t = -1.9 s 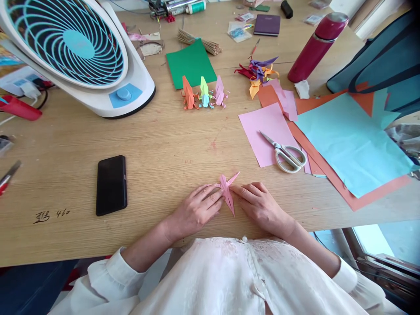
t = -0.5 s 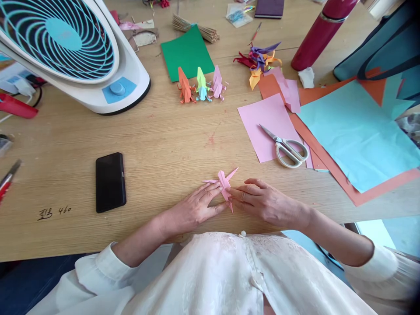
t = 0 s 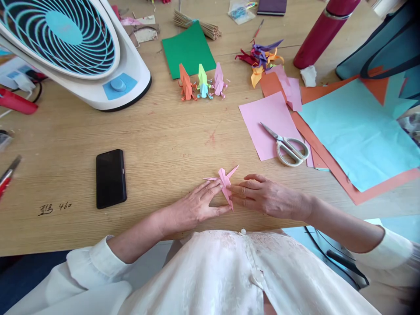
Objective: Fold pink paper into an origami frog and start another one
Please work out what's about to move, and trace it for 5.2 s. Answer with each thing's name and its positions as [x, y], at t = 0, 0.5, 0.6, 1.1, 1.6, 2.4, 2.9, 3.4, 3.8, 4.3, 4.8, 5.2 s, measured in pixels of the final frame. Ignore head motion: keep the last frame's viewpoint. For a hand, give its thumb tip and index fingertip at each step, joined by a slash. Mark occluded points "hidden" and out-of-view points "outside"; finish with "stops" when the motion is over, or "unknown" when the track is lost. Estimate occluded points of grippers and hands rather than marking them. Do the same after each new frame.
pink origami frog: [226, 185] [226, 185] [226, 185] [226, 185] [227, 184] [225, 186] [214, 167] [208, 168] [208, 170] [219, 191] [225, 205] [221, 195]
left hand: [213, 210]/[236, 210] [216, 212]/[237, 212] [216, 212]/[236, 212] [224, 198]/[232, 190] [224, 195]/[232, 190] [226, 197]/[223, 171] [221, 170]/[216, 169] [214, 167]/[214, 172] [217, 174]/[214, 178] [232, 199]/[227, 197] [236, 217]/[226, 215] [232, 203]/[226, 203]
right hand: [248, 203]/[232, 203] [253, 209]/[232, 208] [253, 210]/[232, 209] [253, 212]/[234, 211] [242, 181]/[233, 182] [229, 180]/[232, 183] [218, 166]/[222, 172] [217, 166]/[217, 170] [219, 171]/[224, 178] [236, 203]/[222, 204] [237, 224]/[227, 222] [235, 211]/[226, 212]

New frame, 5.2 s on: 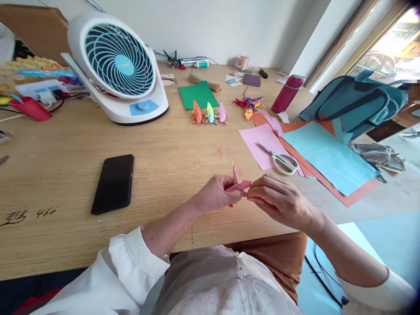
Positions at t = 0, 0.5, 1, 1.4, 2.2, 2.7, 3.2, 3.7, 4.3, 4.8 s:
pink origami frog: [239, 186] [229, 163] [226, 170] stops
left hand: [249, 194]/[242, 198] [239, 169]/[234, 175] [229, 174]/[228, 177] [231, 176]/[230, 179] [233, 173]/[233, 176] [234, 173]/[231, 177] [238, 172]/[232, 178] [243, 175]/[231, 181] [239, 172]/[230, 179] [233, 173]/[230, 177]
right hand: [255, 197]/[247, 199] [246, 170]/[240, 172] [239, 171]/[239, 174] [238, 171]/[238, 172] [236, 168]/[238, 167] [237, 168]/[237, 153] [244, 166]/[238, 166] [245, 169]/[237, 171] [242, 167]/[238, 168] [240, 168]/[239, 169]

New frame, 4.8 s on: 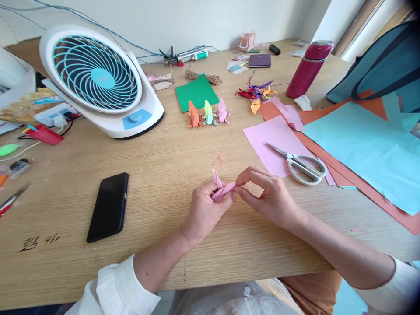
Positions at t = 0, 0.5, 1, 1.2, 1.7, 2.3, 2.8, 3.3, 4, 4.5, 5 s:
right hand: [239, 187]/[238, 190] [240, 188]/[241, 191] [242, 192]/[236, 196] [244, 194]/[234, 199] [237, 191]/[238, 193] [235, 190]/[236, 190] [236, 191]/[236, 193] [232, 187]/[237, 190] [234, 186]/[240, 181] [233, 188]/[237, 178] [236, 183]/[246, 180]

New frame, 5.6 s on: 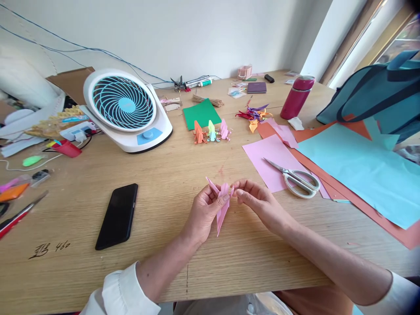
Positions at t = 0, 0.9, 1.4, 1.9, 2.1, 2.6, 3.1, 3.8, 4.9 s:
pink origami frog: [222, 203] [232, 197] [237, 197] [235, 198] [234, 192] [242, 190] [239, 195] stops
left hand: [232, 195]/[227, 193] [233, 197]/[228, 197] [225, 191]/[223, 182] [230, 196]/[229, 199] [230, 196]/[231, 198] [227, 197]/[236, 199] [230, 206]/[235, 206] [229, 205]/[234, 206] [231, 196]/[226, 200]
right hand: [235, 191]/[233, 191] [232, 194]/[235, 196] [235, 192]/[240, 201] [229, 201]/[236, 202] [231, 196]/[233, 198] [236, 190]/[241, 201] [234, 197]/[240, 206] [234, 197]/[241, 206] [233, 200]/[242, 205]

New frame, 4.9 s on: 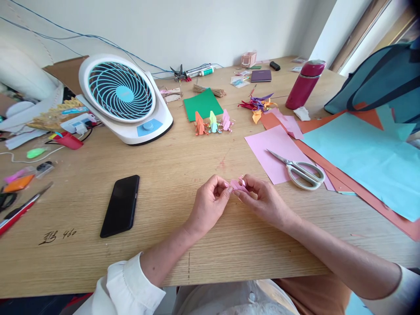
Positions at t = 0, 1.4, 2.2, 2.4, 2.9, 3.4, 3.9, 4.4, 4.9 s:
pink origami frog: [238, 186] [246, 187] [247, 186] [246, 189] [244, 192] [245, 189] [251, 192] [251, 191] [246, 188]
left hand: [232, 187]/[227, 191] [229, 192]/[241, 193] [229, 187]/[236, 189] [229, 189]/[235, 189] [229, 190]/[234, 192] [235, 189]/[233, 189] [234, 197]/[242, 198] [234, 194]/[236, 197] [232, 192]/[231, 195]

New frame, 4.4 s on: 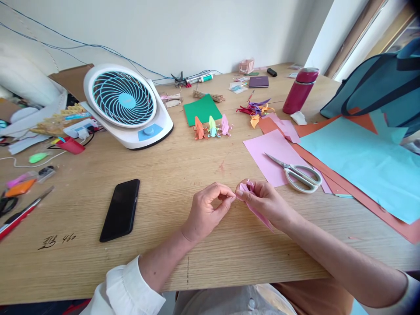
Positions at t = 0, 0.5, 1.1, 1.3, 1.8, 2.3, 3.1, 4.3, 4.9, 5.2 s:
pink origami frog: [249, 194] [244, 192] [245, 192] [243, 193] [238, 194] [237, 194] [238, 189] [235, 193] [231, 188] [231, 190]
left hand: [232, 197]/[234, 200] [230, 195]/[230, 199] [232, 193]/[232, 188] [236, 195]/[233, 190] [228, 194]/[228, 184] [222, 186]/[224, 179] [237, 192]/[231, 198] [237, 194]/[238, 198] [233, 190]/[227, 191] [231, 189]/[229, 192]
right hand: [235, 192]/[247, 200] [232, 194]/[242, 200] [232, 192]/[241, 198] [232, 193]/[238, 200] [231, 194]/[231, 192] [233, 193]/[232, 185] [238, 187]/[238, 178] [236, 197]/[234, 195] [238, 190]/[238, 189] [237, 195]/[238, 198]

